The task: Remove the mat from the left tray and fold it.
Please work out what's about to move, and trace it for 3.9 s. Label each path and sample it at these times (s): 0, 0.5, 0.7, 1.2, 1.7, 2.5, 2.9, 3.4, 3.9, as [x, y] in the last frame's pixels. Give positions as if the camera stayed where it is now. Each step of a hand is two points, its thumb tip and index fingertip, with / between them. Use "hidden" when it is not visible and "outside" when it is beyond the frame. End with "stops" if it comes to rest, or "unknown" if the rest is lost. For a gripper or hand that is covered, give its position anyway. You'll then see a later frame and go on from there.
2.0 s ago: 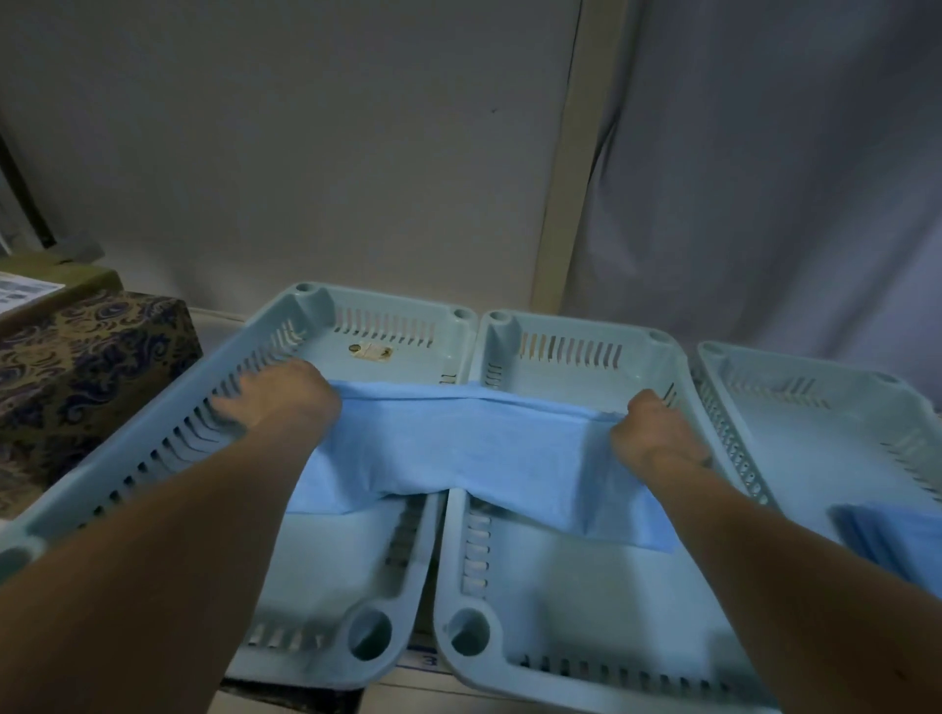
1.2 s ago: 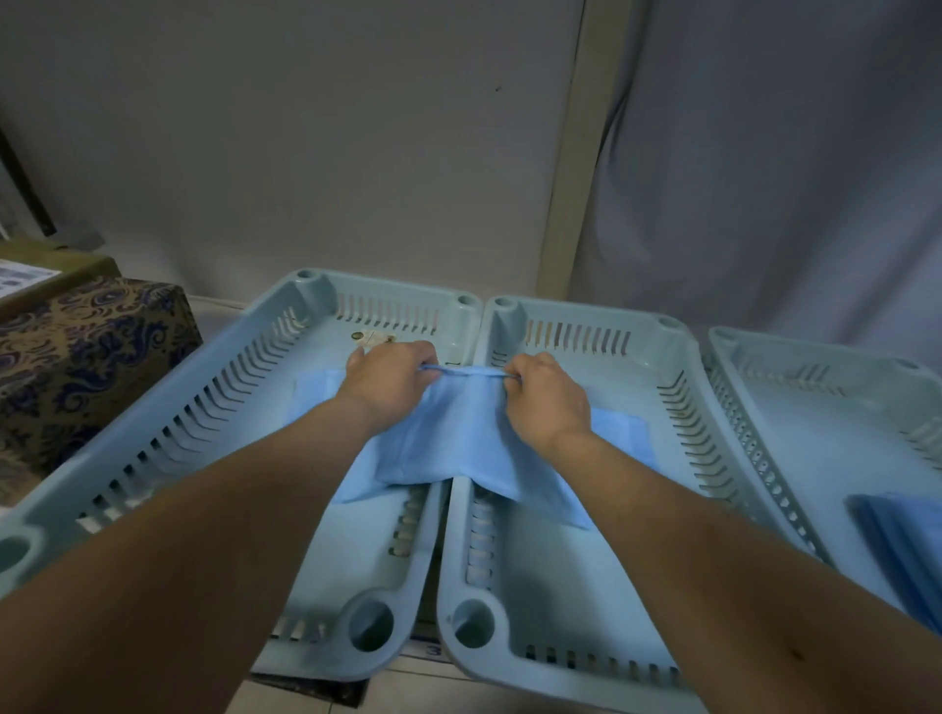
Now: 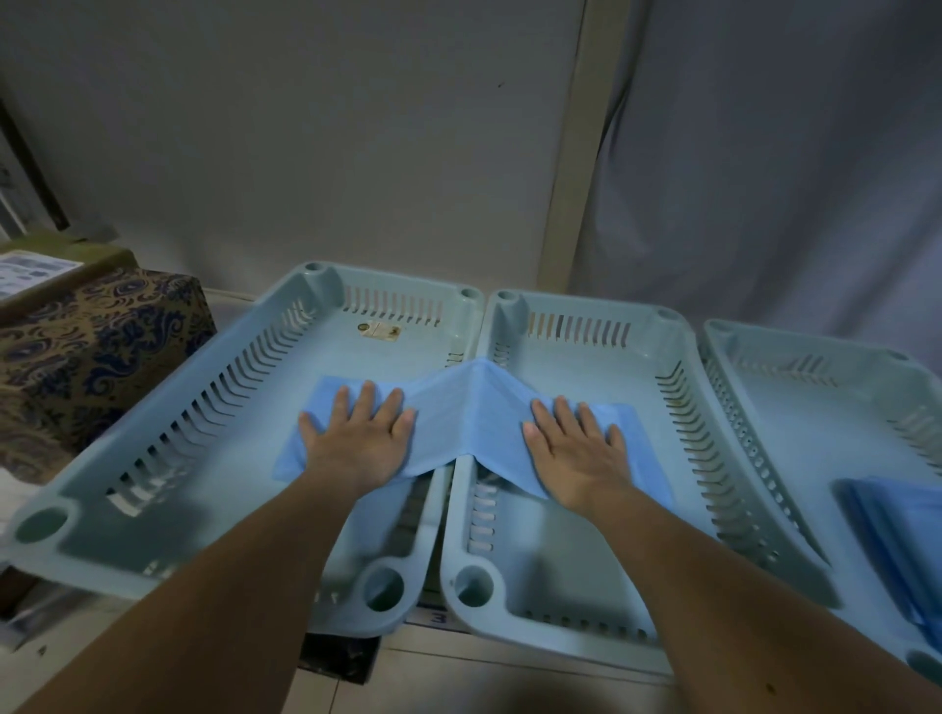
light blue mat: [471, 415] [477, 414] [473, 419] [473, 416] [446, 422] [536, 406] [562, 412] [540, 417] [490, 402]
left hand: [405, 410]/[396, 383] [435, 373]/[430, 344] [454, 388]/[457, 368] [404, 421]/[389, 390] [565, 421]/[544, 375] [554, 478]/[528, 374] [559, 476]/[535, 378] [603, 489]/[587, 442] [550, 427]/[550, 430]
right hand: [530, 424]/[538, 395] [530, 387]/[545, 362] [496, 404]/[503, 377] [532, 444]/[542, 415] [581, 441]/[604, 444] [646, 387]/[659, 381] [720, 398]/[743, 398] [682, 424]/[691, 427] [569, 413]/[580, 415]

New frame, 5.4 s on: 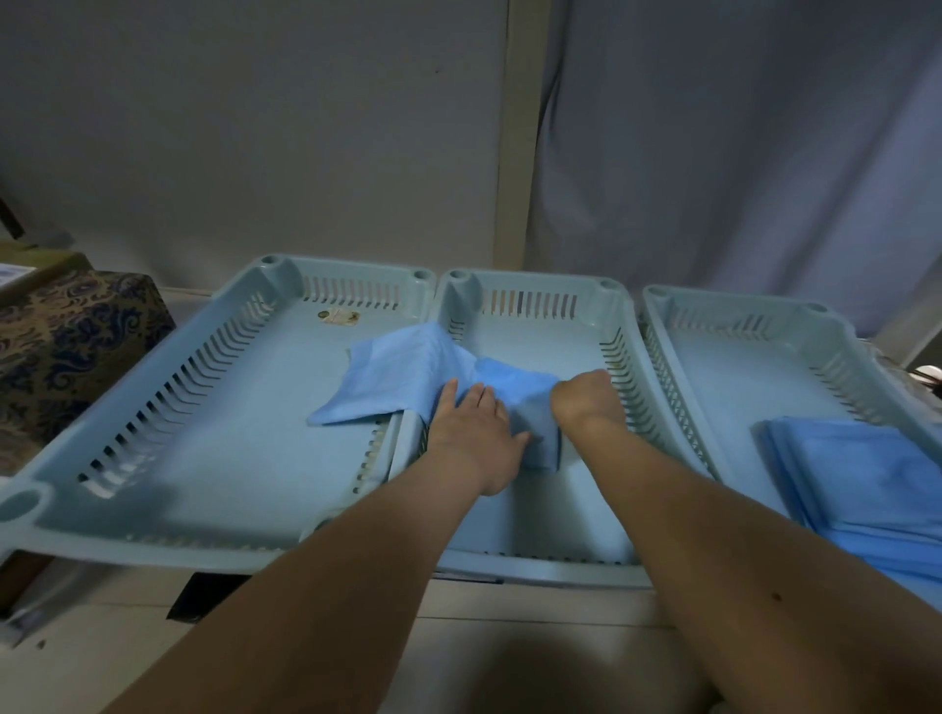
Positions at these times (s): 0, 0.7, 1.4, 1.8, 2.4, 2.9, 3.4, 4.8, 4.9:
light blue mat: [439, 375] [474, 362] [555, 405] [527, 391] [517, 393] [514, 388] [505, 390] [562, 397] [563, 399]
left hand: [526, 427]/[498, 389] [496, 426]/[475, 366] [555, 440]/[543, 423] [578, 449]/[578, 418] [489, 420]/[480, 400] [498, 424]/[471, 389] [486, 422]/[475, 408] [545, 401]/[533, 360] [545, 413]/[542, 370]
right hand: [570, 385]/[589, 386] [596, 352]/[605, 345] [674, 380]/[678, 370] [576, 367]/[592, 379] [534, 381]/[538, 358] [515, 418]/[525, 384] [505, 416]/[509, 373] [576, 402]/[603, 384] [580, 399]/[612, 377]

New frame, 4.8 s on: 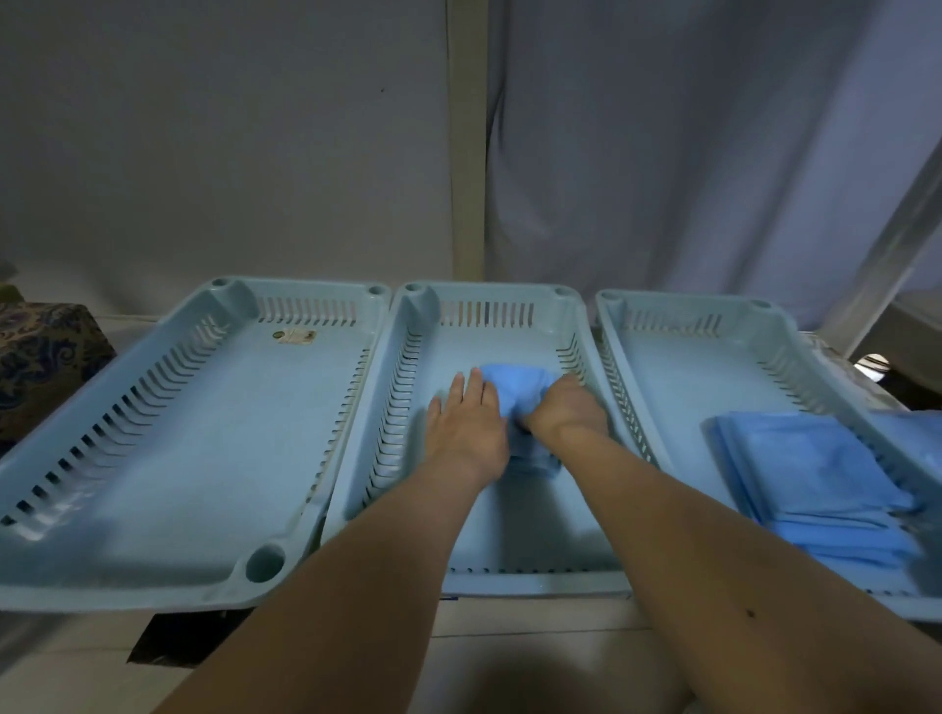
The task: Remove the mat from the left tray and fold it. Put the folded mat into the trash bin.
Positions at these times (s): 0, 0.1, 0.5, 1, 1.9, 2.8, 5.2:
light blue mat: [517, 405] [518, 407] [509, 385] [509, 412] [576, 348] [806, 435] outside
stack of folded blue mats: [810, 477] [810, 477] [810, 477] [810, 477] [810, 477] [810, 477] outside
left hand: [497, 411]/[485, 370] [499, 423]/[496, 379] [525, 446]/[515, 390] [511, 432]/[501, 393] [558, 367]/[563, 367] [793, 445]/[739, 450] unknown
right hand: [530, 409]/[558, 390] [534, 406]/[566, 382] [496, 393]/[503, 376] [512, 382]/[519, 369] [627, 371]/[634, 335] [858, 426]/[882, 445] outside

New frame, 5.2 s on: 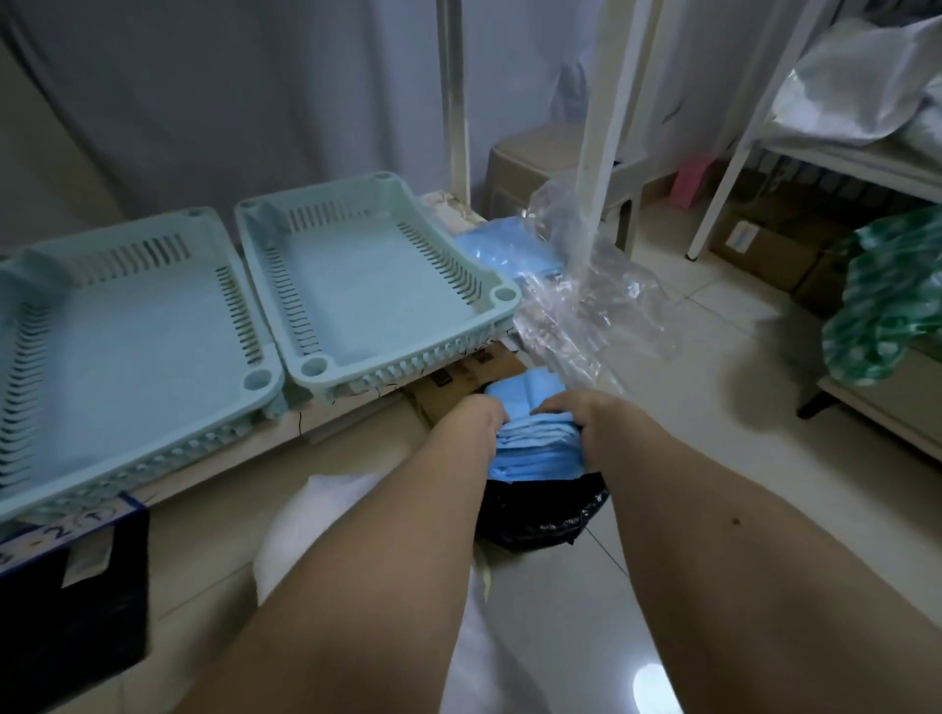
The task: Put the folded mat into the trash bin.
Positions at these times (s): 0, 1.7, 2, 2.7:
stack of folded blue mats: [536, 448] [483, 481] stops
black drawstring trash bag: [539, 512] [497, 508] [525, 447] [480, 494]
beige mesh trash bin: [539, 518] [496, 493] [522, 457] [473, 504]

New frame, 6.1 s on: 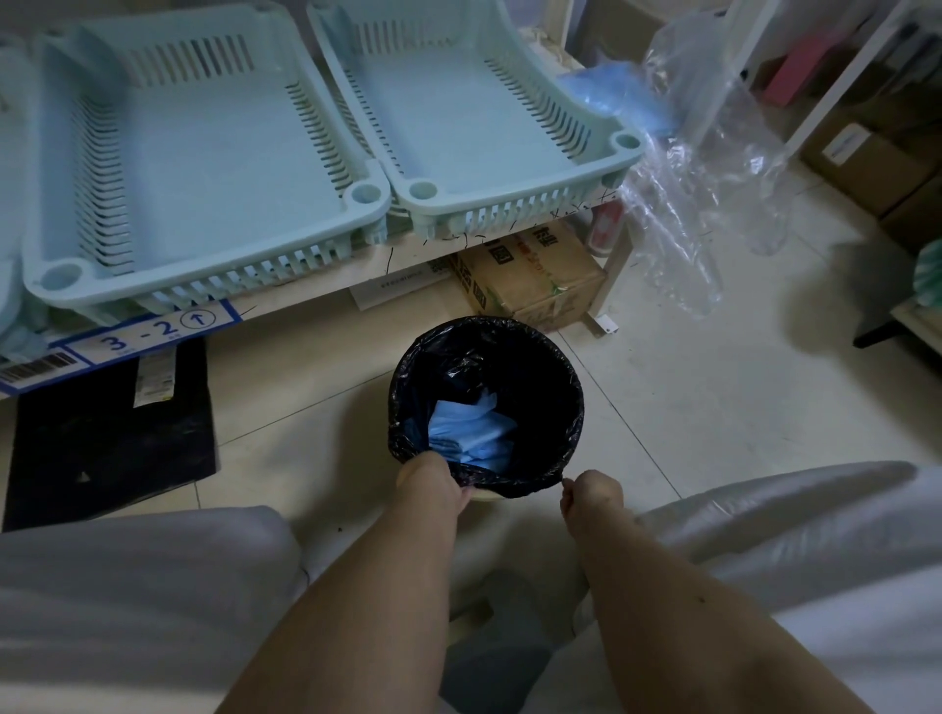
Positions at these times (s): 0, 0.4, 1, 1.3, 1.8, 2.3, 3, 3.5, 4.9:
black drawstring trash bag: hidden hidden [485, 405] [486, 396] [490, 386] [485, 369] [496, 380] [498, 401] [486, 413]

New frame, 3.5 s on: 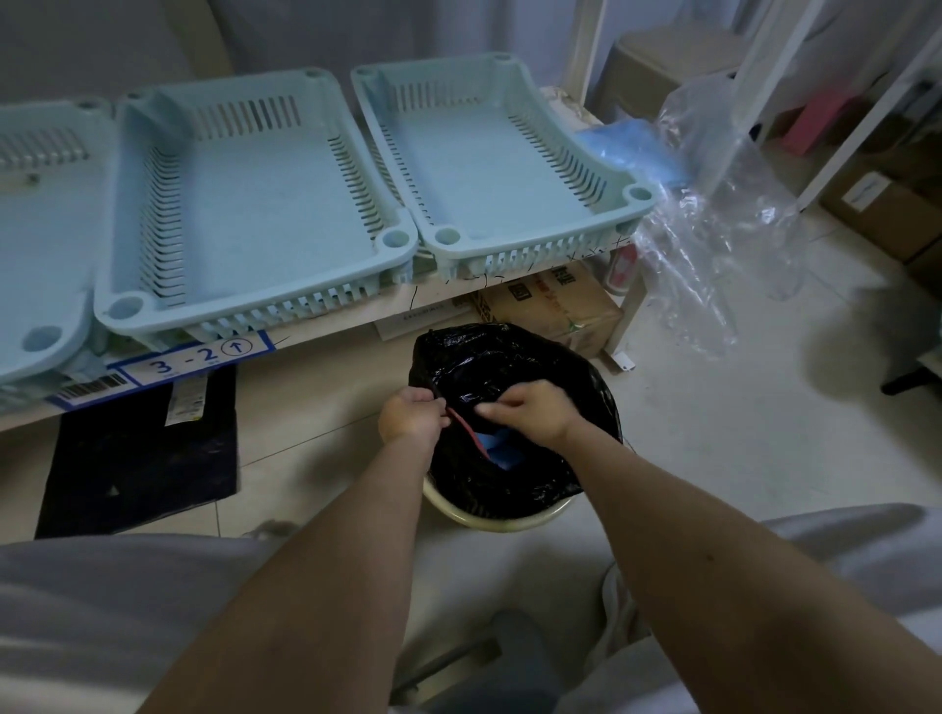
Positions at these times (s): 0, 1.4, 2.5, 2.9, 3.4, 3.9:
left hand: [437, 402]/[433, 395] [525, 385]/[517, 396] [489, 395]/[492, 400] [475, 393]/[486, 389] [483, 396]/[492, 389] [484, 392]/[494, 387]
right hand: [479, 410]/[494, 416] [495, 425]/[501, 422] [510, 396]/[519, 398] [514, 391]/[525, 385] [495, 393]/[501, 396] [503, 374]/[499, 379]

